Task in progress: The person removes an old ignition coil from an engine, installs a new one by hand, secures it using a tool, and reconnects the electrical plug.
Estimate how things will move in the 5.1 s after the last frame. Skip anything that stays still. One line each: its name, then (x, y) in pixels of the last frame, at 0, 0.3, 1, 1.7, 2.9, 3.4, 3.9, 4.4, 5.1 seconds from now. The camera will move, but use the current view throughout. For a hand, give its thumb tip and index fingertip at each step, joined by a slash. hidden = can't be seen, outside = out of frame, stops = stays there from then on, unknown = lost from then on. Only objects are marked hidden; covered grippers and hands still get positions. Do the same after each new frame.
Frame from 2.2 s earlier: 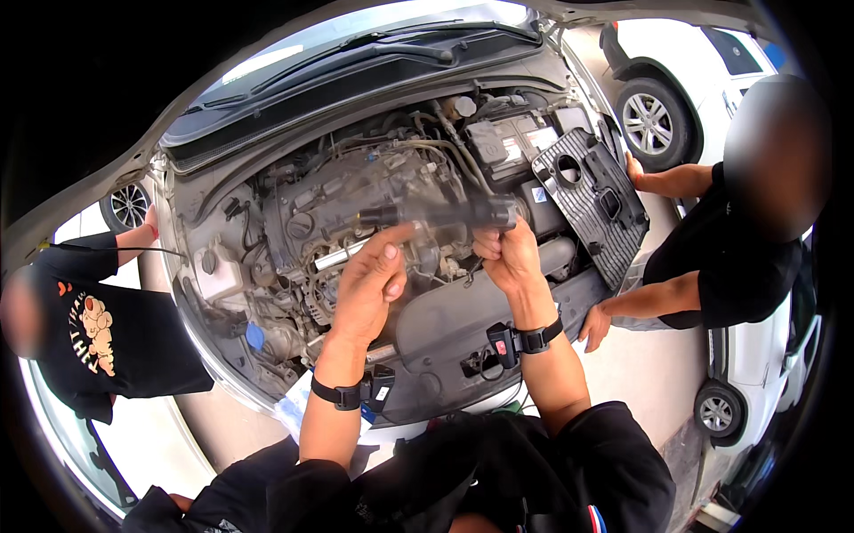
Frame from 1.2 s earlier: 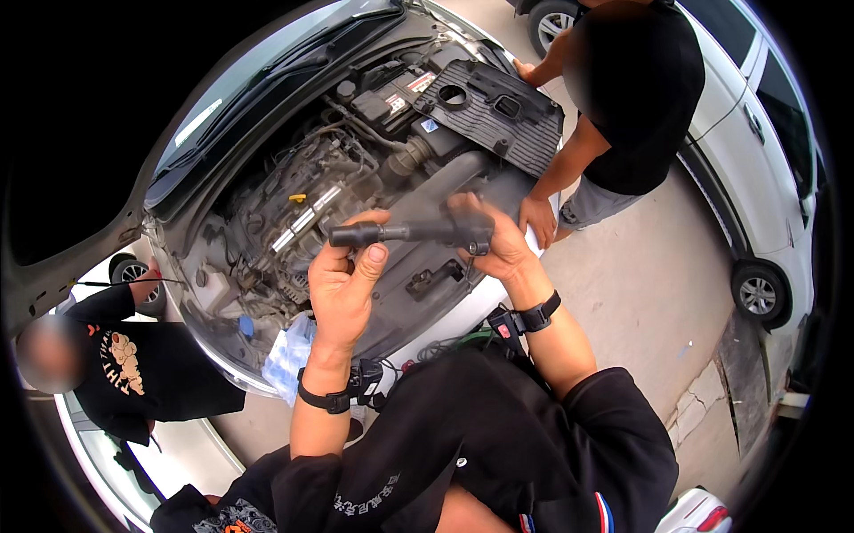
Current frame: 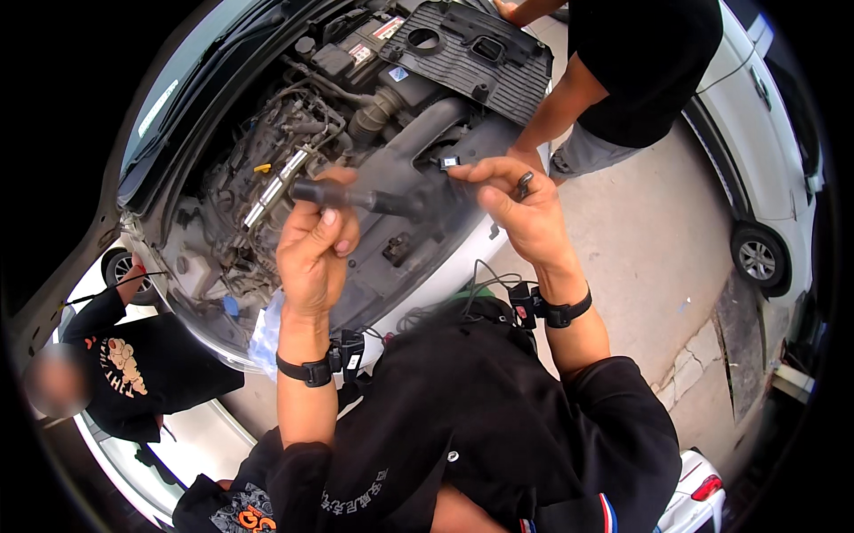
black ignition coil (dusty): (374, 201) (391, 199) (472, 164) stops
black ignition coil with white label: (450, 176) (450, 176) (450, 176) (446, 171) (195, 290) (128, 187) (149, 133) (185, 144) (203, 148)
small metal ratchet wrench: (523, 187) (515, 177) (523, 185) hidden hidden (191, 102) hidden hidden hidden
left hand: (328, 207)/(342, 171) (348, 197)/(365, 177) (302, 280)/(314, 274) (290, 300)/(295, 283) (235, 241)/(265, 225) (89, 215)/(112, 209) (169, 137)/(172, 127) (237, 202)/(240, 195) (247, 150)/(242, 148)
right hand: (481, 193)/(469, 172) (483, 174)/(472, 169) (506, 176)/(509, 176) (459, 184)/(470, 179) (310, 268)/(289, 253) (165, 134)/(172, 134) (177, 133)/(168, 110) (248, 132)/(238, 121) (262, 139)/(253, 131)

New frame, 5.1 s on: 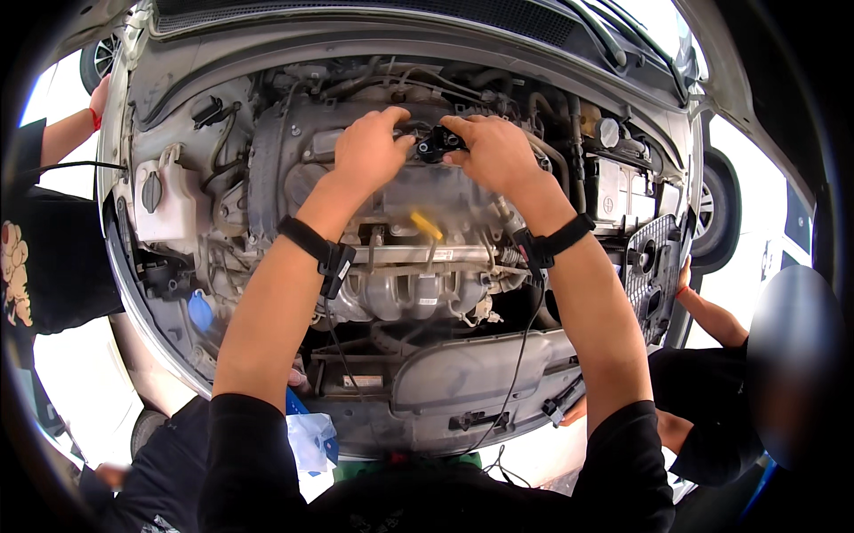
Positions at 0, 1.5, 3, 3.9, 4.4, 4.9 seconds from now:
left hand: (411, 136)/(402, 115) (431, 133)/(405, 123) (424, 149)/(401, 122) (412, 152)/(397, 121) (405, 152)/(397, 125) (399, 147)/(398, 126)
right hand: (450, 156)/(447, 123) (445, 140)/(451, 116) (437, 147)/(455, 123) (432, 153)/(463, 128) (437, 164)/(456, 132) (439, 162)/(461, 142)

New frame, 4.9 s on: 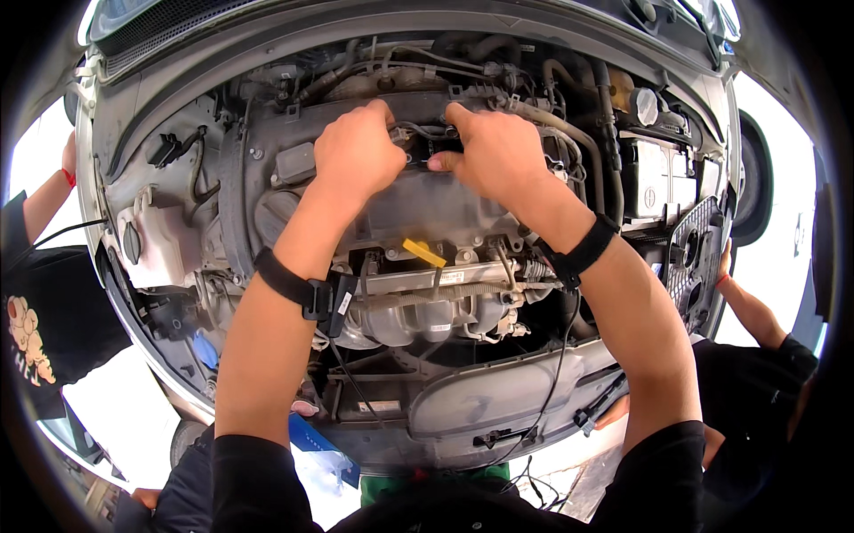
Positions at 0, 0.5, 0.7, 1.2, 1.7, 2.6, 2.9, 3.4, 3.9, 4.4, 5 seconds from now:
small metal ratchet wrench: hidden hidden hidden hidden hidden (508, 206) (541, 312) (553, 376) (533, 373) (529, 371) (527, 369)
left hand: (386, 150)/(383, 123) (392, 165)/(382, 134) (393, 165)/(381, 135) (389, 161)/(380, 130) (385, 151)/(379, 130) (402, 138)/(397, 129) (397, 153)/(394, 138) (398, 151)/(385, 144) (398, 156)/(397, 145) (393, 154)/(387, 149) (397, 156)/(391, 151)
right hand: (438, 163)/(463, 134) (439, 169)/(462, 142) (441, 170)/(461, 143) (440, 168)/(455, 142) (432, 159)/(456, 131) (491, 212)/(502, 207) (520, 312)/(527, 309) (539, 365)/(545, 365) (524, 363)/(529, 363) stops

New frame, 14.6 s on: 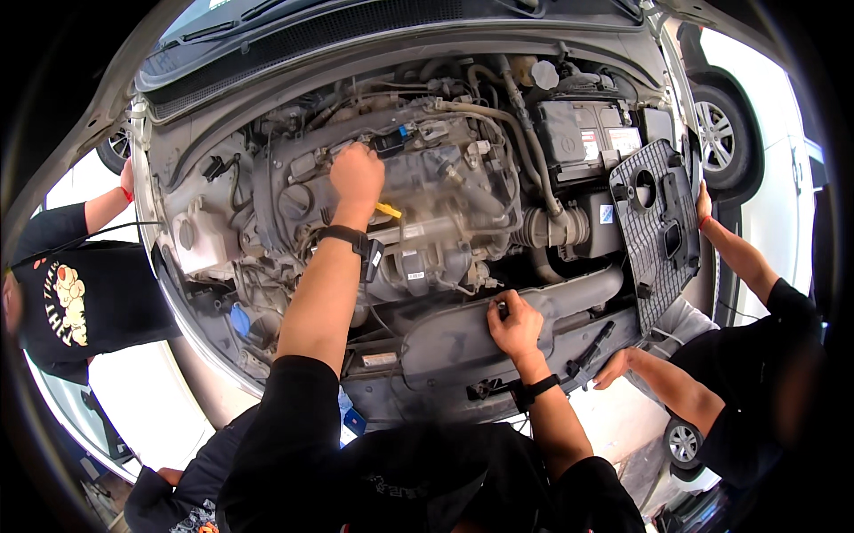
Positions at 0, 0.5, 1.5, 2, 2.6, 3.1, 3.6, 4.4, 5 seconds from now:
small metal ratchet wrench: (503, 310) (503, 310) (513, 283) (393, 159) (394, 160) (383, 168) (381, 166) (375, 168) (353, 163)
left hand: (374, 151)/(368, 150) (374, 151)/(368, 154) (368, 154)/(364, 153) (354, 151)/(335, 142) (378, 150)/(345, 126) (377, 151)/(346, 125) (377, 150)/(346, 124) (376, 198)/(366, 187) (332, 181)/(337, 170)
right hand: (494, 303)/(500, 302) (495, 302)/(500, 302) (504, 287)/(507, 281) (397, 167)/(398, 167) (397, 161)/(409, 174) (382, 179)/(382, 186) (377, 179)/(377, 190) (373, 175)/(383, 188) (389, 164)/(379, 149)

